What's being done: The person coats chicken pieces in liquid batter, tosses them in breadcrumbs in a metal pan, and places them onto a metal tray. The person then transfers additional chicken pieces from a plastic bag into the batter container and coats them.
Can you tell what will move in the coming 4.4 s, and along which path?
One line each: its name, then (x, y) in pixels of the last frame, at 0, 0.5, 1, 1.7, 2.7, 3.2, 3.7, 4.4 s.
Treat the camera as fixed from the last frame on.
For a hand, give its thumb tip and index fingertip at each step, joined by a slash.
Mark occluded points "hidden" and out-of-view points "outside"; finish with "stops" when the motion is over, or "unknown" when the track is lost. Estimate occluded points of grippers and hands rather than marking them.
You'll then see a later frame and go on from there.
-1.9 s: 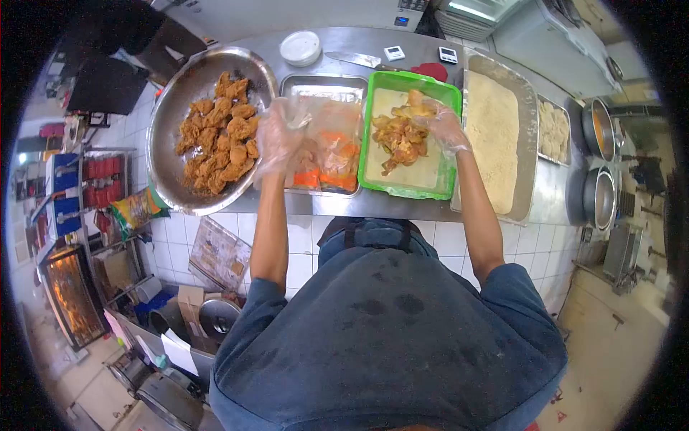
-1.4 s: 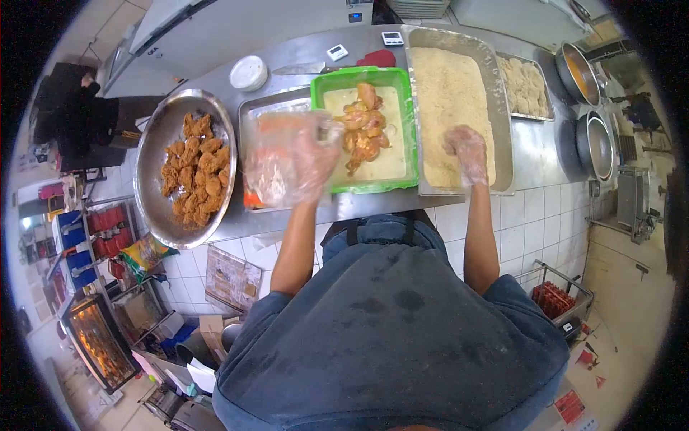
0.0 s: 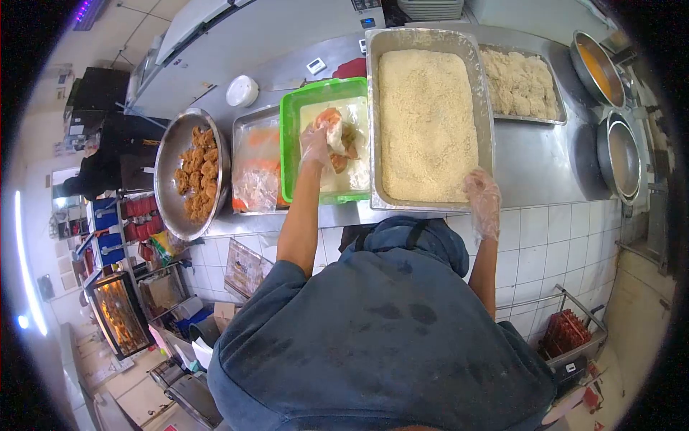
left hand: (326, 119)/(326, 114) (321, 133)/(318, 145) (340, 112)/(333, 112) (346, 113)/(328, 110) (337, 127)/(331, 126) (336, 166)/(336, 160) (324, 126)/(320, 124) (352, 130)/(346, 130)

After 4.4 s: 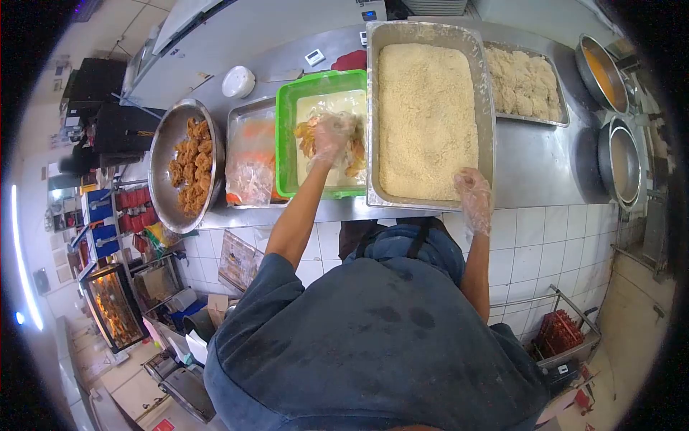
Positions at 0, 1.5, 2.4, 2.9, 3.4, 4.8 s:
pinkish raw chicken piece: hidden hidden hidden hidden (336, 159) (347, 86)
left hand: (349, 124)/(343, 124) (335, 127)/(324, 122) (339, 135)/(333, 128) (319, 118)/(319, 111) (339, 163)/(337, 163) (351, 80)/(346, 71)
right hand: (457, 178)/(462, 173) (457, 179)/(463, 172) (458, 180)/(465, 172) (454, 177)/(460, 170) (455, 177)/(462, 170) (458, 116)/(454, 114)

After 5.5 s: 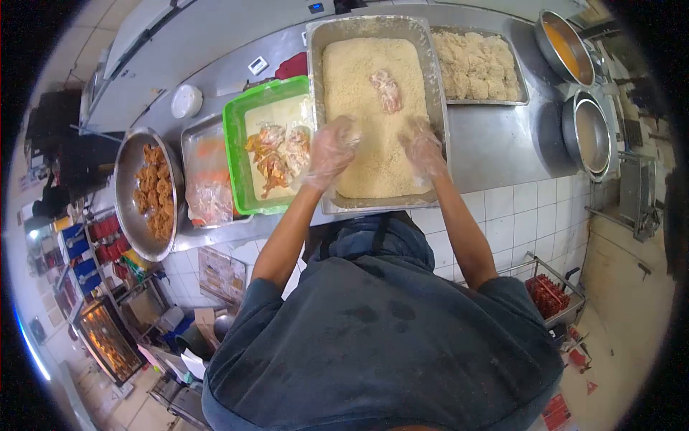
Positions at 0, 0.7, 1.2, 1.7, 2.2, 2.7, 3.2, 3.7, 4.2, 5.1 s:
left hand: (358, 138)/(352, 118) (271, 171)/(231, 156) (273, 175)/(246, 161) (275, 174)/(256, 164) (274, 172)/(260, 163) (276, 173)/(265, 163) (276, 170)/(265, 161) (275, 169)/(265, 160) (277, 173)/(265, 161) (280, 176)/(269, 162)
right hand: (399, 136)/(411, 119) (358, 147)/(348, 156) (351, 115)/(358, 106) (348, 159)/(342, 151) (401, 114)/(384, 116) (373, 80)/(385, 65) (377, 112)/(384, 95) (368, 107)/(380, 93) (369, 135)/(378, 114) (375, 117)/(389, 108)

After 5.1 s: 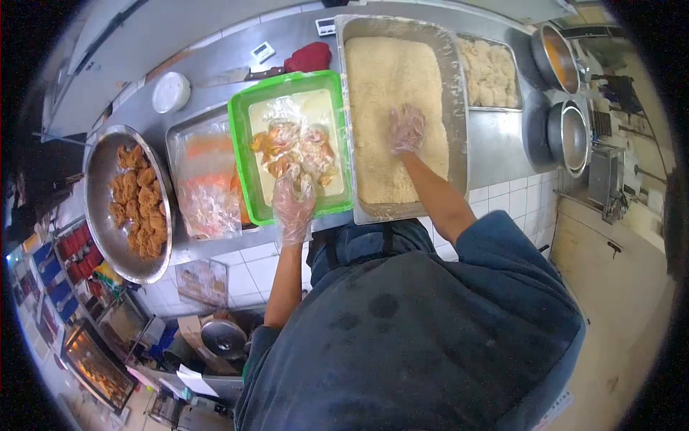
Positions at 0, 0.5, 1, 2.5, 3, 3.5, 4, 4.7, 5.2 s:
pinkish raw chicken piece: hidden (396, 133) (418, 123) hidden hidden hidden hidden hidden hidden
orange-tinted raw chicken piece: (277, 138) (277, 138) (277, 138) (277, 138) (281, 139) (277, 126) (281, 120) (295, 122) (295, 122)
left hand: (308, 182)/(296, 168) (306, 181)/(295, 172) (307, 178)/(295, 174) (300, 146)/(277, 135) (288, 138)/(275, 136) (262, 119)/(267, 120) (282, 118)/(272, 116) (300, 122)/(295, 115) (307, 123)/(300, 109)
right hand: (388, 116)/(400, 108) (398, 149)/(400, 127) (422, 131)/(415, 114) (462, 113)/(458, 90) (437, 166)/(438, 148) (458, 168)/(458, 151) (460, 167)/(459, 153) (458, 169)/(457, 154) (402, 182)/(395, 178)

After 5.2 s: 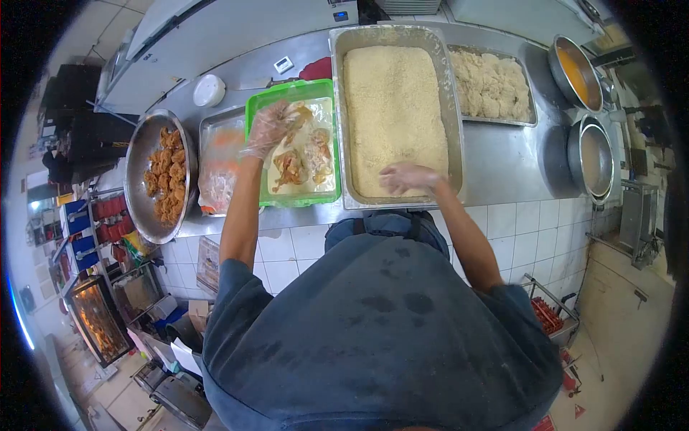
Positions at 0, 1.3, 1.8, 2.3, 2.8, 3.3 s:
orange-tinted raw chicken piece: (291, 120) (396, 114) stops
plump raw chicken piece: (319, 153) (319, 153) (316, 149) (301, 117) (303, 121) (312, 122)
left hand: (295, 118)/(291, 107) (309, 122)/(302, 110) (322, 142)/(317, 136) (308, 116)/(309, 109) (309, 126)/(300, 110) (314, 114)/(313, 111)
right hand: (382, 180)/(381, 178) (408, 161)/(417, 154) (381, 148)/(370, 157) (380, 131)/(373, 122) (364, 157)/(364, 149) (375, 143)/(360, 155)

